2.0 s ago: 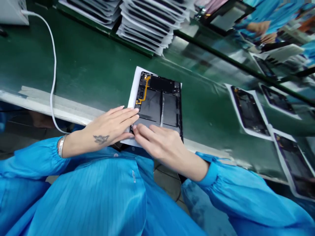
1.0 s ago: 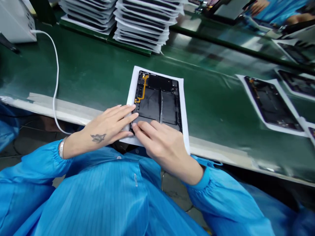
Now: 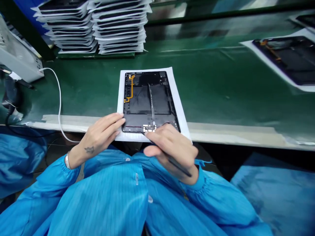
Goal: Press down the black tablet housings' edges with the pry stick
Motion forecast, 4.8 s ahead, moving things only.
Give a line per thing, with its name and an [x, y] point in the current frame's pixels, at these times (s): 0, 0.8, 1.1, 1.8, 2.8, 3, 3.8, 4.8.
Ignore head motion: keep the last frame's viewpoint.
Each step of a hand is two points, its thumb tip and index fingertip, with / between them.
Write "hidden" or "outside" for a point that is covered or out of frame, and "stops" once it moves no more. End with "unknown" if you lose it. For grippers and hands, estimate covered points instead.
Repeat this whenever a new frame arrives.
black tablet housing on white sheet: [149, 103] [146, 101] [145, 99] [144, 99] [143, 102] [143, 102] [145, 102] [133, 95]
black pry stick: [176, 164] [170, 139] [149, 121] [155, 126] [168, 126] [169, 134] [178, 139] [120, 138]
left hand: [117, 131]/[127, 119] [125, 135]/[134, 127] [128, 136]/[136, 126] [124, 134]/[130, 126] [131, 132]/[136, 127] [134, 132]/[139, 127] [126, 139]/[128, 135] [113, 94]/[111, 101]
right hand: [143, 150]/[141, 138] [150, 130]/[142, 124] [133, 120]/[130, 125] [139, 125]/[135, 128] [151, 126]/[146, 129] [150, 129]/[144, 131] [161, 132]/[150, 133] [135, 128]/[129, 132]

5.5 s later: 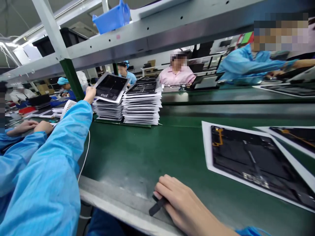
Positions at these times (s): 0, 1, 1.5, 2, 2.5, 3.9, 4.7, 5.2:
black tablet housing on white sheet: [111, 87] [108, 98] [108, 98] [108, 98] hidden hidden hidden hidden
black tablet housing on white sheet: [256, 163] [246, 155] [250, 155] [207, 170] [154, 187] [152, 181] [154, 182] [155, 183]
black pry stick: [158, 206] hidden hidden hidden outside outside outside outside
left hand: [102, 86]/[99, 86] [210, 141]/[203, 135] [227, 135]/[217, 133] unknown
right hand: [163, 191]/[162, 202] [152, 201]/[149, 198] [153, 202]/[146, 198] outside [178, 222]/[165, 215] [149, 222]/[136, 207] [134, 213]/[129, 218] [130, 225]/[126, 212]

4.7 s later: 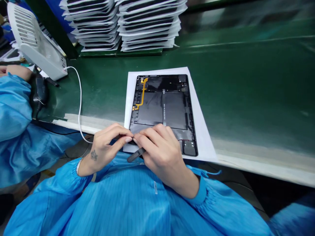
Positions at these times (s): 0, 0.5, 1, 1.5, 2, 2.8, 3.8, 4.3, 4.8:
black tablet housing on white sheet: [162, 113] [163, 113] [163, 113] [158, 112] [147, 112] [145, 112] [151, 114] stops
black pry stick: [137, 154] [137, 162] [136, 162] [159, 146] hidden hidden hidden [159, 186] [169, 191]
left hand: [130, 136]/[131, 137] [126, 139]/[129, 138] [119, 142]/[128, 137] [124, 141]/[132, 131] [132, 144]/[137, 122] [131, 143]/[137, 123] [122, 143]/[127, 123] [124, 143]/[130, 138] [124, 142]/[132, 137]
right hand: [142, 138]/[137, 141] [138, 146]/[134, 138] [138, 147]/[132, 138] [154, 144]/[143, 123] [144, 141]/[130, 135] [134, 144]/[133, 140] [151, 139]/[143, 123] [142, 159]/[136, 150] [153, 158]/[144, 149]

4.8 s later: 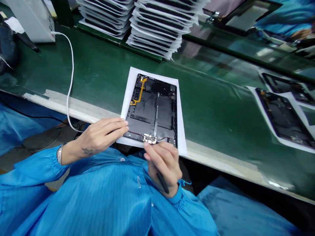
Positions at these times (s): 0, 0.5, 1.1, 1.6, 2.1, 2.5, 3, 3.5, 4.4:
black tablet housing on white sheet: [154, 110] [153, 110] [152, 108] [153, 109] [152, 108] [153, 110] [151, 111] [143, 94] hidden
black pry stick: [160, 178] [163, 177] [157, 139] [171, 145] [170, 161] [182, 164] [139, 155] [121, 138] [142, 132]
left hand: [119, 133]/[128, 129] [120, 135]/[129, 130] [125, 138]/[134, 133] [121, 137]/[129, 133] [133, 138]/[139, 133] [133, 147]/[136, 135] [117, 124]/[119, 124] [138, 92]/[127, 92] unknown
right hand: [146, 150]/[143, 141] [150, 151]/[146, 143] [139, 132]/[133, 134] [149, 136]/[143, 138] [150, 146]/[144, 143] [159, 147]/[151, 142] [149, 139]/[140, 142] [133, 126]/[129, 125] [147, 123]/[144, 127]

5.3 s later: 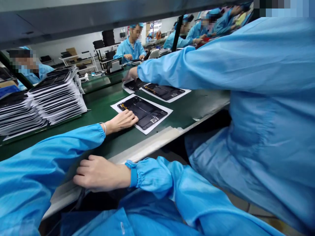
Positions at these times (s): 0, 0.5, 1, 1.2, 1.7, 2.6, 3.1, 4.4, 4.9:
black tablet housing on white sheet: [143, 111] [112, 132] [70, 156] [67, 157] [64, 154] [77, 147] [78, 146] [65, 153] [65, 151]
black pry stick: [102, 197] [110, 214] [104, 200] [101, 192] [93, 169] [89, 184] [88, 185] hidden hidden
left hand: [131, 119]/[134, 119] [95, 140]/[99, 142] [71, 161]/[84, 158] [69, 175]/[80, 171] [77, 176]/[80, 172] [73, 173]/[76, 173] [72, 177]/[75, 171] [76, 178]/[80, 165] [75, 175]/[82, 168]
right hand: [80, 183]/[81, 180] [89, 193]/[93, 189] [97, 180]/[90, 185] [94, 175]/[95, 181] [84, 169]/[85, 172] [89, 172]/[80, 171] [89, 172]/[80, 171] [91, 167]/[80, 170] [84, 171]/[86, 173]

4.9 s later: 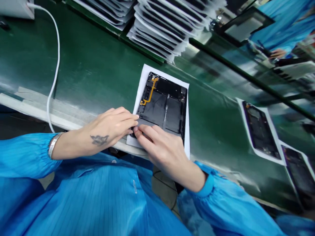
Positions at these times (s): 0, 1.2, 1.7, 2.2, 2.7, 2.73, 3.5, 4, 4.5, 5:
black tablet housing on white sheet: [162, 109] [162, 115] [167, 114] [164, 115] stops
black pry stick: hidden hidden hidden [161, 179] [171, 173] [174, 173] [165, 145] [165, 141] [182, 158] [175, 165]
left hand: [132, 132]/[138, 129] [125, 134]/[134, 122] [122, 134]/[133, 129] [126, 136]/[136, 129] [132, 142]/[139, 130] [133, 144]/[140, 131] [140, 157]/[142, 131] [131, 140]/[136, 132] [134, 136]/[135, 133] [136, 136]/[137, 134]
right hand: [143, 137]/[136, 135] [156, 138]/[145, 132] [151, 136]/[146, 122] [144, 156]/[142, 146] [158, 152]/[152, 145] [159, 151]/[153, 144] [151, 136]/[141, 137] [149, 135]/[140, 136] [163, 146]/[157, 145] [157, 151]/[152, 149]

